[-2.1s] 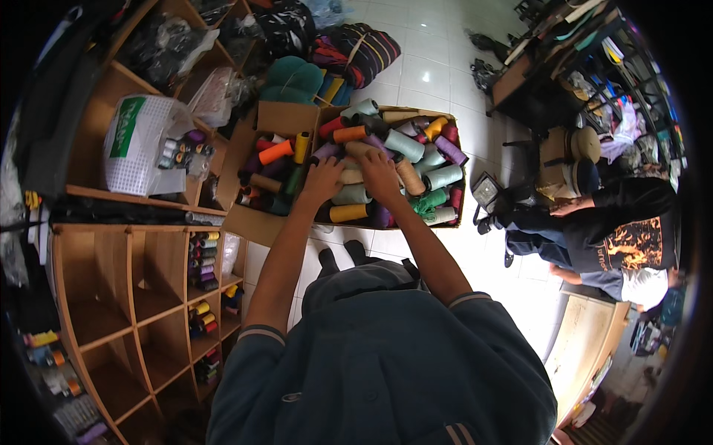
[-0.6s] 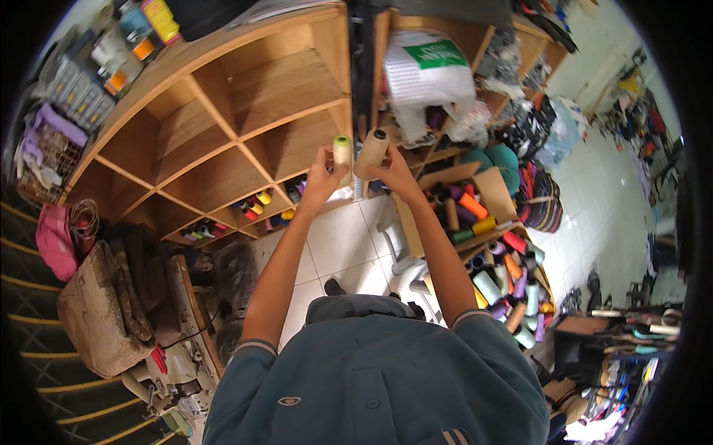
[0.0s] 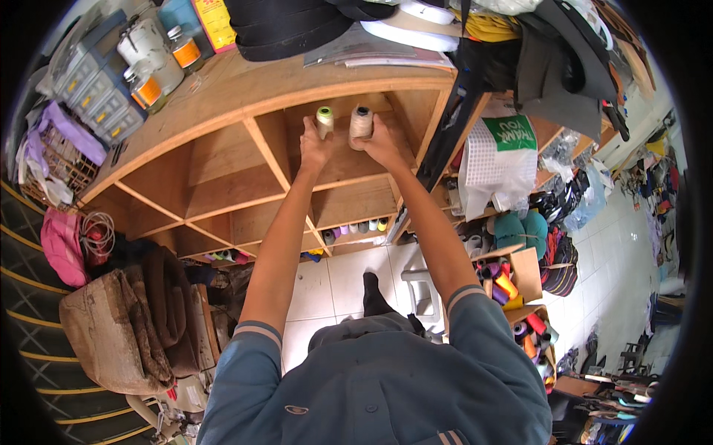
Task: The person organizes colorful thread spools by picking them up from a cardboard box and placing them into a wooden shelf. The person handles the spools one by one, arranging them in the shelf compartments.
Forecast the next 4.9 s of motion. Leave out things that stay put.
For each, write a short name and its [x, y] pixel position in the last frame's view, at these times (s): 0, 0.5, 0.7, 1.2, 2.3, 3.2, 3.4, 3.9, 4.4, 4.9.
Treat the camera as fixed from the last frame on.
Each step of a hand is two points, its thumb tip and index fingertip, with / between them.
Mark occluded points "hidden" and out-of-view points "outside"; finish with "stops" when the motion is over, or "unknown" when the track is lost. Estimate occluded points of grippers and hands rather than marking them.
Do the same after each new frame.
cream thread spool: [324, 121] hidden hidden hidden [299, 102] stops
light tan thread spool: [360, 128] hidden hidden hidden [325, 98] stops
yellow thread spool: hidden hidden hidden hidden [497, 377] [458, 293] [382, 228] [341, 117] hidden hidden
pale blue-green thread spool: hidden hidden hidden hidden [507, 365] [479, 304] [424, 242] [369, 119] hidden hidden
left hand: [331, 133]/[316, 118] [296, 125]/[286, 119] [295, 131]/[283, 123] [329, 140]/[322, 126] [478, 375]/[488, 363] [451, 283]/[444, 266] [383, 221]/[372, 207] [348, 122]/[336, 115] [339, 101]/[332, 92] [335, 98]/[326, 90]

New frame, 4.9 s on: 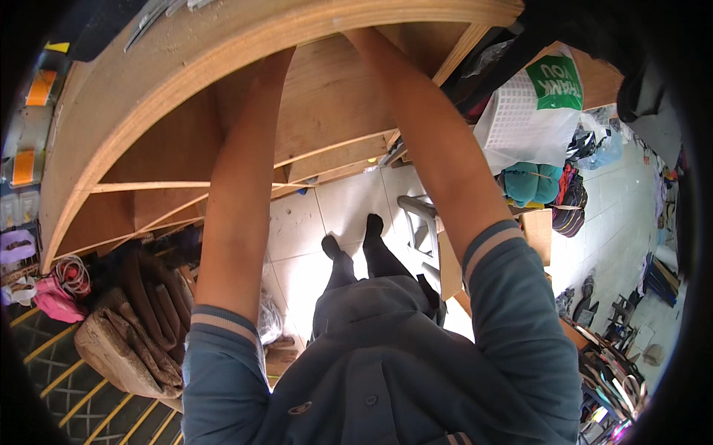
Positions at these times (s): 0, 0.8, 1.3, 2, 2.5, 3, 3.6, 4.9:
olive grey thread spool: [514, 330] [514, 330] [514, 330] [514, 330] [514, 330] [514, 330] [514, 330] [449, 276]
left hand: [288, 17]/[273, 9] [233, 46]/[224, 47] [253, 78]/[245, 76] [288, 41]/[287, 43] [289, 32]/[284, 38] [315, 41]/[301, 37] [468, 319]/[473, 317] [440, 263]/[439, 244]
right hand: [314, 5]/outside [260, 45]/[266, 27] [270, 41]/[275, 24] [311, 14]/[321, 1] [311, 23]/[318, 9] [392, 135]/[408, 118] [494, 339]/[510, 344] [514, 284]/[495, 271]

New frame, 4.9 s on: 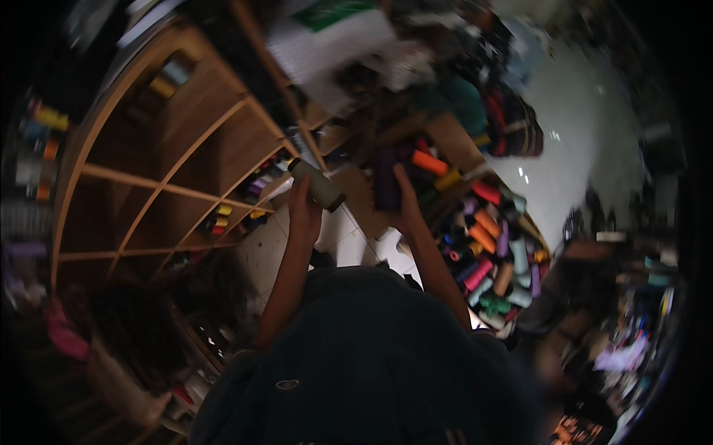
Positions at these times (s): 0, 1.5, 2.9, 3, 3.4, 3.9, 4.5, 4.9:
olive grey thread spool: [317, 186] hidden hidden hidden [143, 120] stops
dark purple thread spool: [385, 178] hidden hidden hidden [155, 107] stops
left hand: [305, 180]/[307, 170] [154, 122]/[149, 124] [185, 138]/[176, 132] [194, 145]/[185, 136] [222, 172]/[215, 157] [305, 230]/[309, 223] [435, 278]/[441, 271] [459, 271]/[461, 253]
right hand: [398, 168]/[377, 170] [160, 107]/[162, 105] [181, 120]/[178, 111] [186, 124]/[182, 117] [239, 144]/[237, 135] [370, 212]/[374, 204] [487, 287]/[500, 285] [490, 268]/[503, 271]

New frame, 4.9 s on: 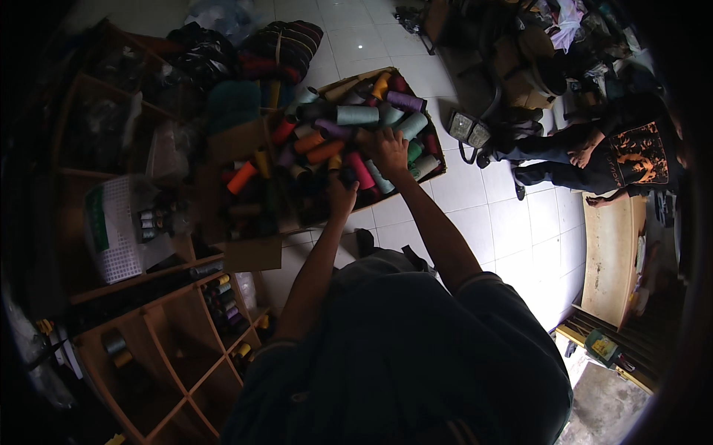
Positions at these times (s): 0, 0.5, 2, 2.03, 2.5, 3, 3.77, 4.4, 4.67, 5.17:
navy blue thread spool: [346, 176] [291, 189] [155, 387] [151, 386] [131, 363] [125, 350] [116, 331] stops
brown thread spool: [369, 140] [329, 169] [146, 359] [142, 357] [128, 347] hidden hidden hidden hidden hidden
left hand: [360, 183]/[344, 173] [302, 203]/[300, 193] [154, 374]/[153, 376] [150, 372]/[149, 375] [125, 355]/[124, 362] [139, 369]/[125, 358] [113, 323]/[109, 330] [146, 366]/[148, 368] [148, 365]/[147, 366] [253, 257]/[254, 253]
right hand: [367, 150]/[379, 134] [331, 175]/[334, 160] [147, 355]/[142, 345] [144, 354]/[139, 344] [124, 346]/[116, 339] [117, 333]/[109, 327] [144, 333]/[135, 330] [180, 345]/[172, 342] [191, 331]/[182, 329] [283, 243]/[275, 234]

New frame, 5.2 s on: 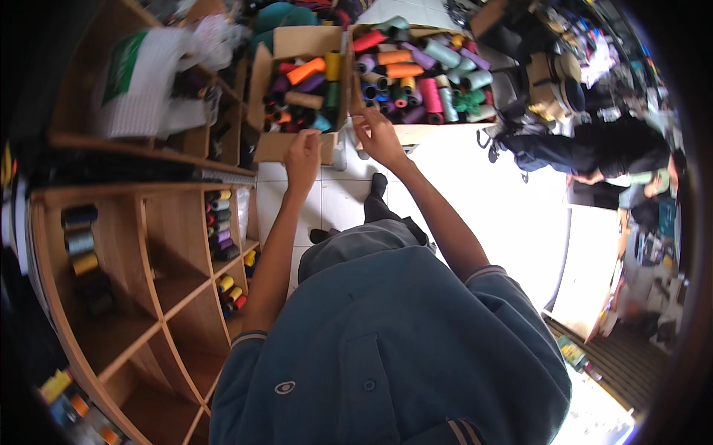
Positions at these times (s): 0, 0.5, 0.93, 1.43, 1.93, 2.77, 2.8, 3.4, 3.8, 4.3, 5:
large pale green thread spool: [441, 52] [441, 52] [442, 53] [440, 59] [415, 76] [336, 121] [327, 130] [249, 246] [218, 301] [140, 314] [109, 309]
large pale green thread spool: [477, 80] [477, 80] [479, 78] [469, 82] [477, 75] [380, 86] [370, 92] [240, 187] [187, 237] [137, 251] [107, 281]
left hand: [315, 136]/[317, 133] [424, 105]/[423, 99] [429, 64]/[431, 44] [429, 68]/[430, 48] [406, 68]/[400, 67] [324, 117]/[335, 116] [315, 125]/[327, 122] [254, 243]/[244, 243] [220, 302]/[221, 309] [133, 308]/[135, 315] [105, 295]/[107, 319]
right hand: [358, 127]/[353, 116] [445, 101]/[444, 91] [472, 88]/[477, 78] [464, 81]/[481, 80] [478, 72]/[484, 70] [376, 75]/[364, 78] [366, 82]/[355, 81] [259, 188]/[238, 164] [184, 222]/[175, 206] [131, 239]/[132, 238] [109, 287]/[96, 278]

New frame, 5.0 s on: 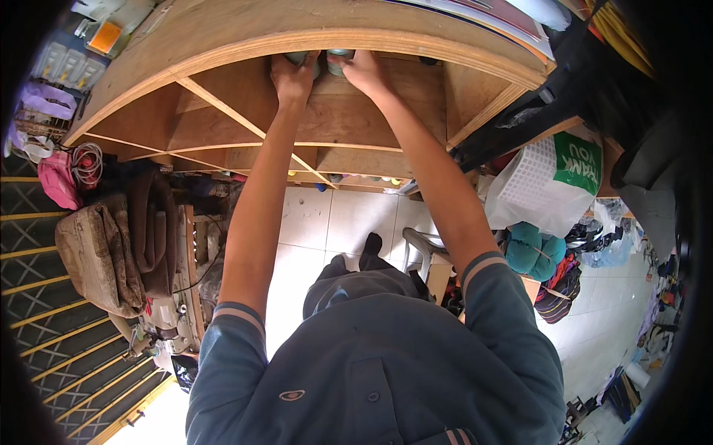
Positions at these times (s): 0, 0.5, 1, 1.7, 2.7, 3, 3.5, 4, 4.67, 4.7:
large pale green thread spool: [299, 58] [298, 62] [304, 60] [302, 45] [311, 64] stops
left hand: [318, 51]/[284, 42] [316, 52]/[291, 43] [315, 60]/[290, 39] [314, 59]/[295, 28] [345, 143]/[341, 115] [406, 244]/[414, 230] [453, 355]/[470, 359] [464, 355]/[474, 347] [456, 381]/[464, 370] [456, 382]/[463, 370]
right hand: [329, 58]/[343, 36] [322, 63]/[340, 35] [335, 76]/[353, 44] [355, 134]/[371, 111] [413, 369]/[432, 372] [418, 370]/[428, 369] [446, 369]/[456, 367] [455, 370]/[463, 367] [469, 388]/[473, 384] [470, 388]/[474, 383]

